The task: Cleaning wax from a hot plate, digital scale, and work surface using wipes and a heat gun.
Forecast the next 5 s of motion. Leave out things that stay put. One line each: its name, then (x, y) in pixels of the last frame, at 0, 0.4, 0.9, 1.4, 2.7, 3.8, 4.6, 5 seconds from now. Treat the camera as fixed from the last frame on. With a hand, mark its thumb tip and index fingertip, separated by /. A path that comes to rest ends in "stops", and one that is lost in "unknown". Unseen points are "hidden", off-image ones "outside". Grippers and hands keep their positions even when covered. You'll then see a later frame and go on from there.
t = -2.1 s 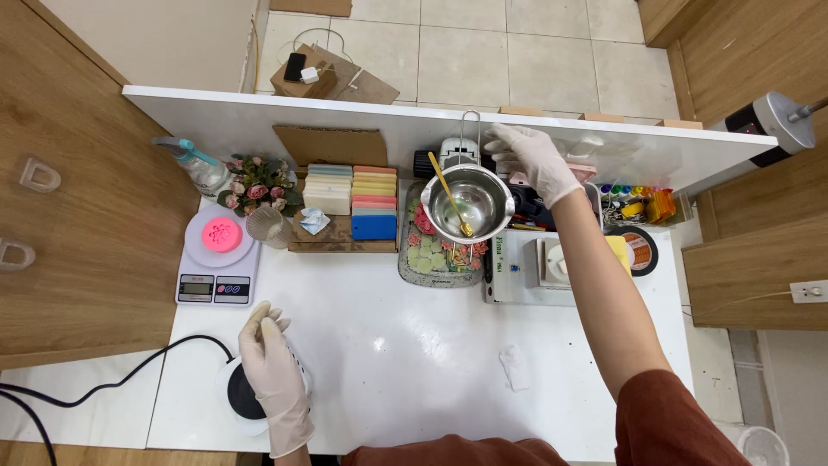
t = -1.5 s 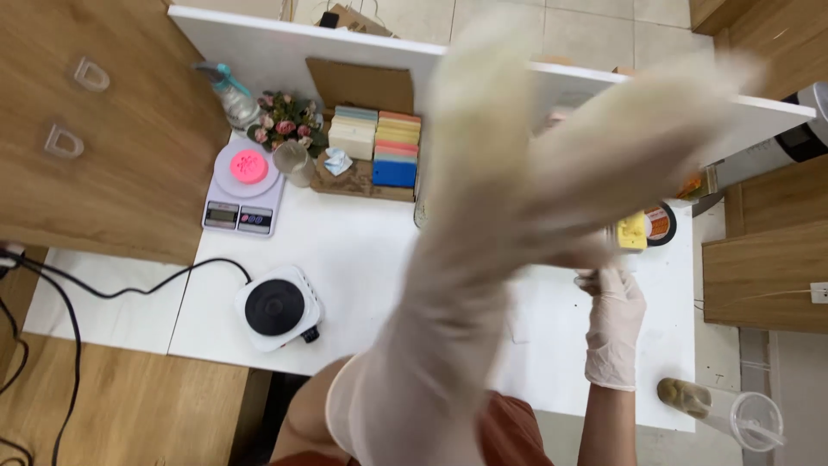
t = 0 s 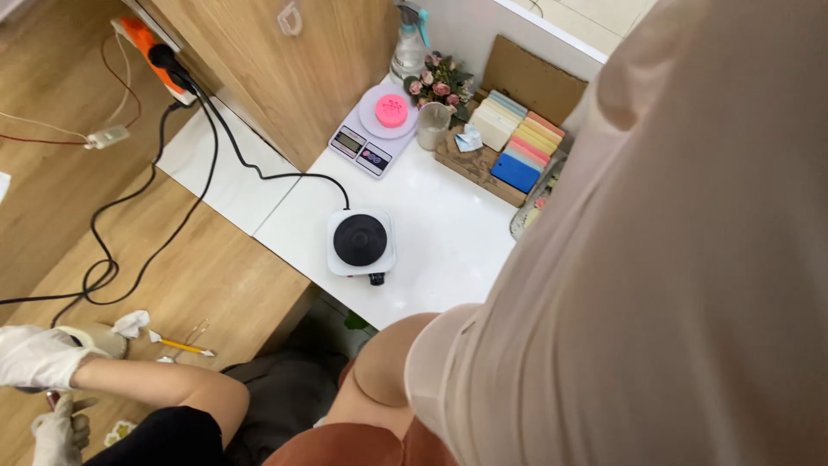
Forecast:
small white hot plate with black burner: (361, 242) (361, 242) (361, 242) (361, 242) (361, 242) (361, 242) (361, 242) (428, 254)
black power plug with cord: (163, 57) (163, 57) (163, 57) (163, 57) outside (141, 13) (591, 272) (745, 353)
left hand: (191, 396)/(207, 374) (401, 236)/(419, 239) (301, 211)/(354, 237) (162, 128)/(174, 134) (184, 62)/(189, 79) (173, 60)/(187, 66) (304, 196)/(314, 208) (391, 230)/(397, 241)
right hand: (231, 330)/(242, 315) (678, 322)/(661, 319) (595, 301)/(578, 301) (578, 297)/(563, 297) (238, 124)/(245, 104) (275, 166)/(277, 159) (582, 277)/(574, 275) (695, 348)/(686, 341)

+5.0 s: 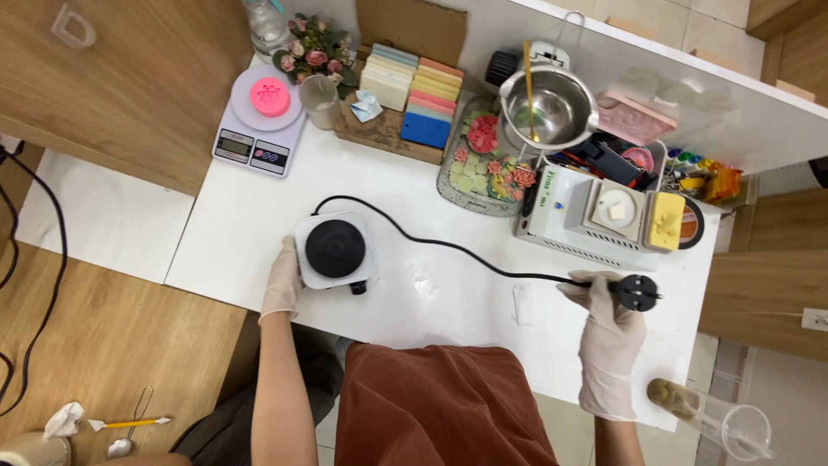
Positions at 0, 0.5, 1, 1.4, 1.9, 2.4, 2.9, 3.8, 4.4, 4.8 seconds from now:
small white hot plate with black burner: (335, 250) (429, 239) (431, 253) stops
black power plug with cord: (635, 293) (567, 315) (580, 312) (575, 331) (554, 332) (506, 288) (452, 275) (417, 164) (423, 186) (425, 196)
left hand: (285, 236)/(301, 242) (441, 245)/(421, 235) (483, 241)/(470, 214) (475, 233)/(465, 217) (472, 307)/(461, 267) (466, 301)/(471, 298) (391, 291)/(397, 289) (356, 312)/(364, 301) (367, 281)/(366, 270) (377, 248)/(371, 229)
right hand: (597, 281)/(590, 276) (572, 321)/(572, 307) (552, 333)/(545, 331) (536, 335)/(529, 329) (526, 335)/(516, 336) (488, 303)/(484, 308) (433, 291)/(435, 293) (403, 169)/(411, 163) (444, 194)/(428, 174) (435, 195)/(418, 190)

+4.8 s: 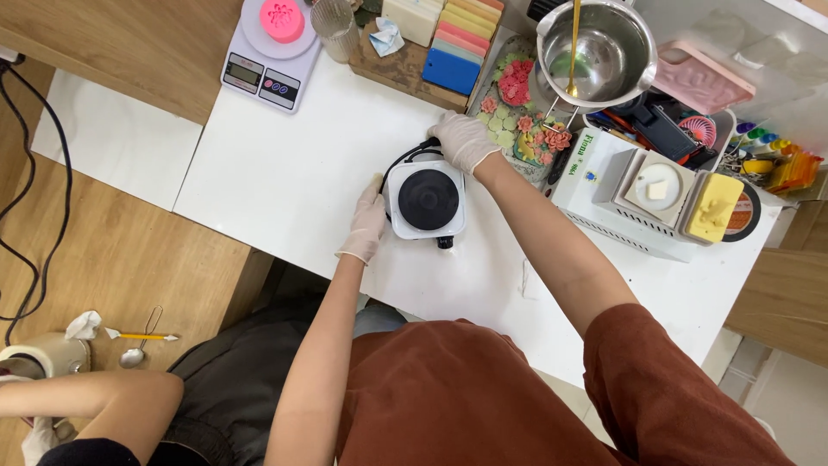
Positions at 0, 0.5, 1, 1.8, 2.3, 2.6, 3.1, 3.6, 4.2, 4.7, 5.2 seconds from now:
black power plug with cord: (433, 142) (457, 164) stops
small white wipe: (532, 280) (532, 280) (524, 270) (458, 180) (469, 207) (464, 190) (451, 181) (468, 189) (457, 234) (442, 241) (434, 246)
left hand: (378, 195)/(375, 173) (379, 190)/(387, 169) (366, 194)/(375, 176) (369, 219)/(375, 202) (371, 225)/(376, 208) (371, 223)/(378, 207) (384, 235)/(387, 216) stops
right hand: (445, 143)/(428, 136) (459, 166)/(457, 159) (527, 273)/(548, 265) (473, 184)/(468, 172) (481, 222)/(464, 197) (482, 210)/(457, 186) (477, 202)/(452, 178) (484, 217)/(466, 186) (455, 255)/(456, 225) (448, 265)/(446, 234) (461, 258)/(434, 242)

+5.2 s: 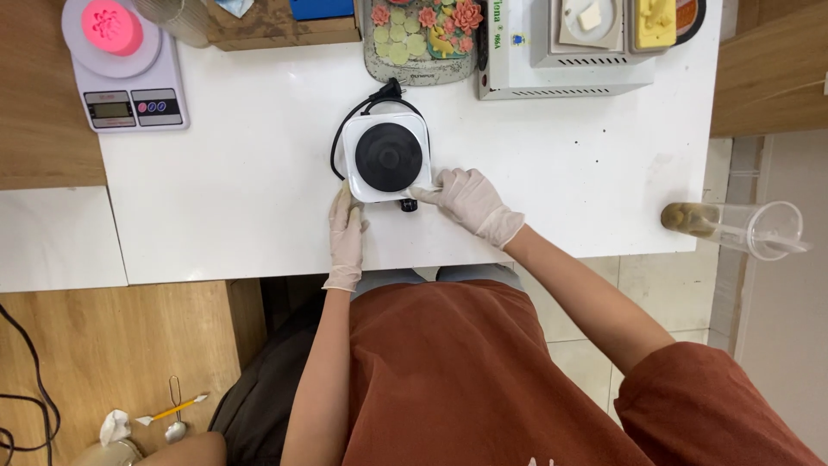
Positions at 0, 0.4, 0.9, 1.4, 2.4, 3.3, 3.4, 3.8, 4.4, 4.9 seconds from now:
small white wipe: (411, 192) (392, 201) (367, 190) (365, 181) (357, 147) (355, 160) (353, 156) (394, 192) (386, 118) (361, 122)
left hand: (356, 208)/(350, 184) (356, 210)/(350, 184) (359, 217)/(351, 187) (362, 215)/(351, 189) (292, 175)/(272, 144) (291, 165)/(273, 135) (291, 165)/(273, 135) (292, 167)/(273, 137) (289, 174)/(268, 142) (289, 183)/(273, 153)
right hand: (444, 193)/(410, 188) (420, 206)/(389, 192) (385, 214)/(370, 186) (373, 213)/(368, 174) (357, 192)/(365, 151) (363, 201)/(361, 156) (365, 196)/(360, 152) (416, 222)/(397, 181) (427, 124)/(386, 113) (384, 106)/(347, 133)

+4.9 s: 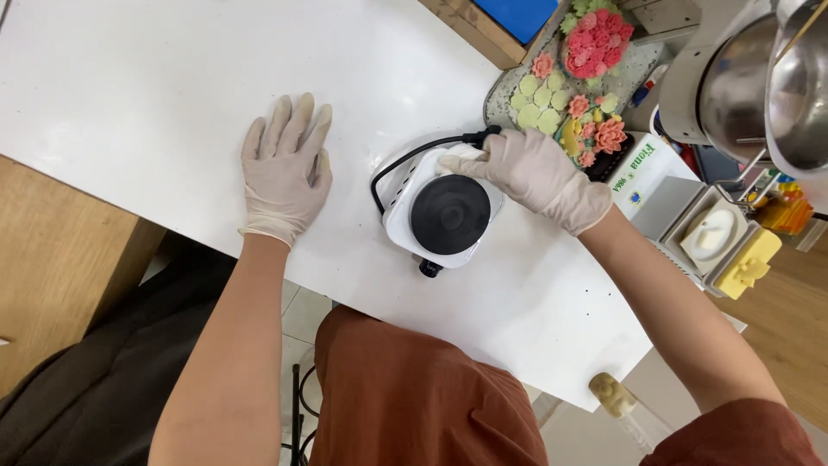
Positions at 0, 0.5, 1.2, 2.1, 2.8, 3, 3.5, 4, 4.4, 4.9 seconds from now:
small white wipe: (455, 155) (444, 151) (430, 150) (475, 144) (499, 194) (482, 244) (483, 237) (481, 243) (489, 241) (473, 225)
left hand: (317, 156)/(324, 110) (312, 154)/(316, 107) (309, 155)/(310, 106) (312, 156)/(311, 103) (312, 153)/(313, 101) stops
right hand: (491, 159)/(433, 156) (459, 159)/(427, 156) (442, 165)/(430, 162) (500, 154)/(458, 149) (518, 229)/(489, 200) (504, 277)/(481, 244) (492, 261)/(486, 239) (479, 245)/(508, 241) (482, 241)/(494, 238) (465, 232)/(466, 225)

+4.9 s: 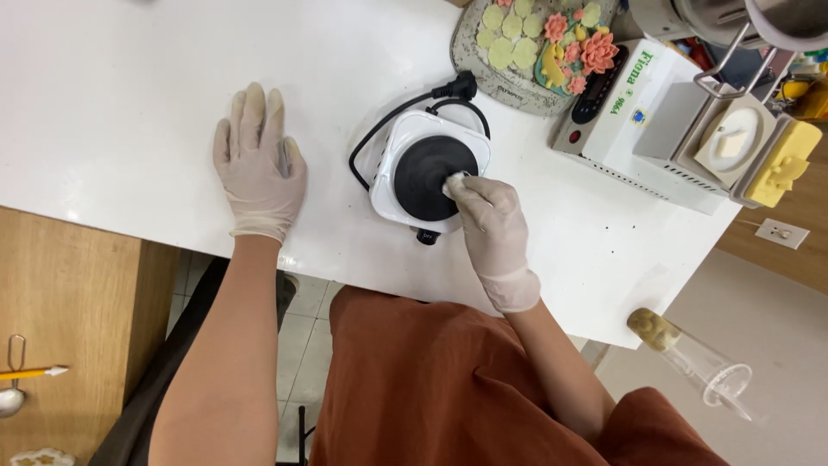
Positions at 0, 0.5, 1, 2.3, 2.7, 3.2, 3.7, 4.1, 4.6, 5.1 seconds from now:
small white wipe: (454, 184) (435, 166) (434, 202) (415, 202) (472, 184) (364, 225) (361, 211) (382, 207) (277, 299) (311, 282)
left hand: (287, 143)/(273, 91) (287, 143)/(274, 92) (287, 142)/(275, 90) (292, 144)/(279, 91) (289, 142)/(277, 90) (291, 141)/(276, 89) (291, 139)/(275, 86) (300, 139)/(282, 86) (210, 136)/(193, 95) (277, 184)/(275, 151)
right hand: (447, 193)/(447, 186) (428, 178)/(429, 174) (443, 221)/(432, 207) (436, 231)/(412, 213) (469, 204)/(457, 193) (354, 257)/(368, 208) (358, 228)/(358, 208) (374, 229)/(373, 202) (317, 307)/(286, 277) (330, 303)/(313, 282)

